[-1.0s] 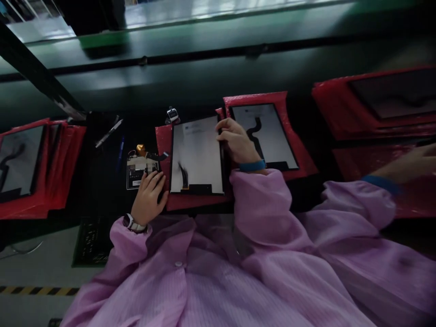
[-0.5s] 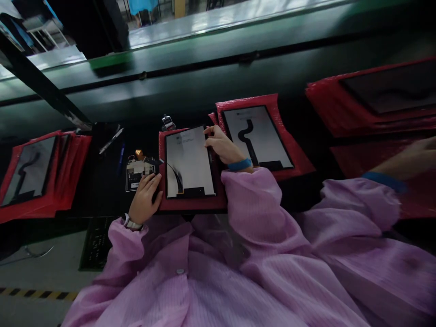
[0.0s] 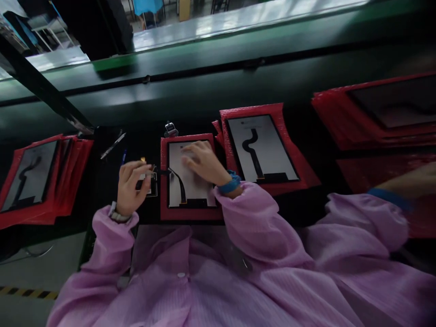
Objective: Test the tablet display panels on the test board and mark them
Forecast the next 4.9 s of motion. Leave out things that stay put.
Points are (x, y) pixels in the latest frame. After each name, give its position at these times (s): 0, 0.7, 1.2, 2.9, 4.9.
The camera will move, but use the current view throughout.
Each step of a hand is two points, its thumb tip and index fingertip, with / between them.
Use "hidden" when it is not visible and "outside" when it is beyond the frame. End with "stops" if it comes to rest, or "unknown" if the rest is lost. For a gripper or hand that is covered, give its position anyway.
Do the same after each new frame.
tablet display panel with black flex cable: (191, 174) (191, 174) (191, 174) (190, 172) (32, 184)
red bubble-wrap sleeve: (191, 177) (191, 177) (191, 177) (190, 174) (36, 186)
orange ribbon cable: (144, 162) (156, 167) (165, 170) (143, 149) (143, 149)
left hand: (148, 177)/(152, 168) (161, 174)/(163, 180) (167, 175)/(169, 180) (168, 200)/(140, 185) outside
right hand: (183, 156)/(181, 153) (172, 174)/(170, 172) (172, 176)/(172, 178) (223, 125)/(222, 133) (170, 149)/(176, 131)

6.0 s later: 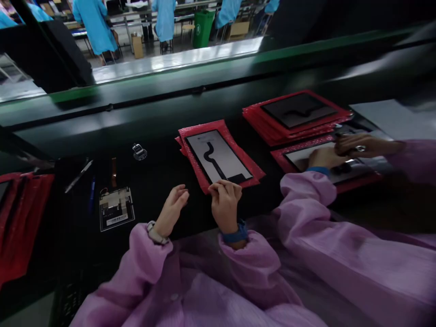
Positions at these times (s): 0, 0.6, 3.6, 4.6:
tablet display panel with black flex cable: (218, 158) (182, 194) (163, 190) (163, 190)
red bubble-wrap sleeve: (219, 157) (179, 194) (164, 191) (164, 191)
blue marker pen: (91, 193) (91, 193) (91, 193) (189, 208)
left hand: (189, 192)/(189, 188) (171, 213)/(164, 208) (93, 180)/(85, 189) (164, 211)/(167, 222)
right hand: (212, 188)/(208, 190) (216, 209)/(213, 201) (159, 194)/(157, 179) (150, 201)/(151, 215)

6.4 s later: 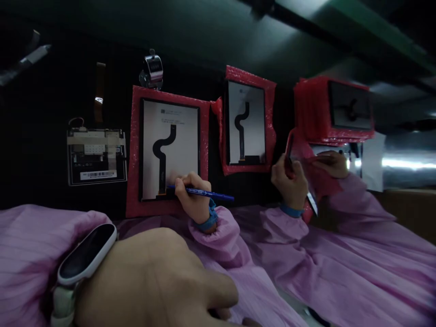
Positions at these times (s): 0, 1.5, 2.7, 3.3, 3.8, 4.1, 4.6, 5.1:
blue marker pen: (202, 193) hidden hidden (51, 88) stops
orange ribbon cable: (99, 93) (99, 93) hidden (87, 76) (137, 130) (141, 145) (143, 151) (144, 151)
left hand: outside (213, 241)/(216, 215) (97, 103)/(79, 69) (92, 80)/(114, 99) (138, 132)/(139, 141) (139, 145)/(138, 155) (144, 153)/(137, 164) (145, 153)/(137, 164)

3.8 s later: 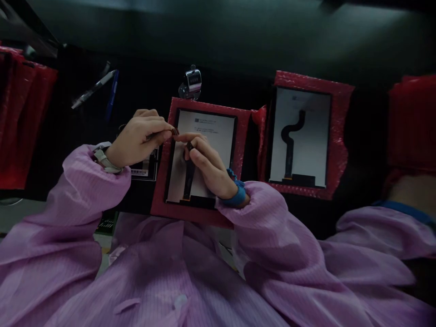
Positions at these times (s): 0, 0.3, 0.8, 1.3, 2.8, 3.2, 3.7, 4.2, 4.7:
orange ribbon cable: (170, 131) (172, 145) (174, 151) (175, 150) (143, 135) stops
left hand: (171, 133)/(171, 141) (171, 145)/(169, 154) (174, 153)/(166, 162) (175, 153)/(167, 162) (150, 174)/(144, 156) (146, 173)/(148, 159) (145, 176)/(150, 163) (148, 175)/(149, 160) (150, 175)/(150, 161)
right hand: (193, 149)/(186, 163) (187, 152)/(188, 162) (182, 156)/(182, 163) (181, 155)/(181, 163) (203, 133)/(198, 133) (205, 134)/(198, 132) (199, 134)/(201, 123) (208, 135)/(204, 133) (211, 135)/(206, 133)

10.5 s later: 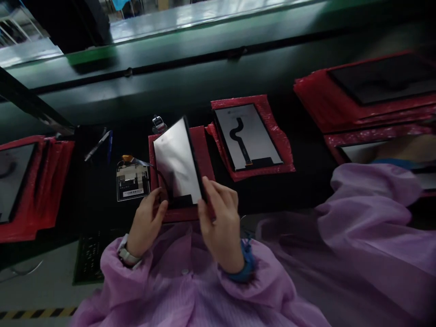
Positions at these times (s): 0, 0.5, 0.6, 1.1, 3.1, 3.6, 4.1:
tablet display panel with black flex cable: (177, 165) (140, 183) (141, 181) (161, 163) (147, 161) (144, 174) (136, 177)
left hand: (165, 200)/(162, 190) (123, 157)/(130, 150) (123, 162)/(129, 152) (120, 178)/(128, 176) unknown
right hand: (200, 199)/(199, 176) (130, 220)/(135, 187) (131, 225)/(140, 182) (166, 209)/(164, 190) (142, 218)/(130, 206) (164, 194)/(165, 171) (160, 196)/(161, 178)

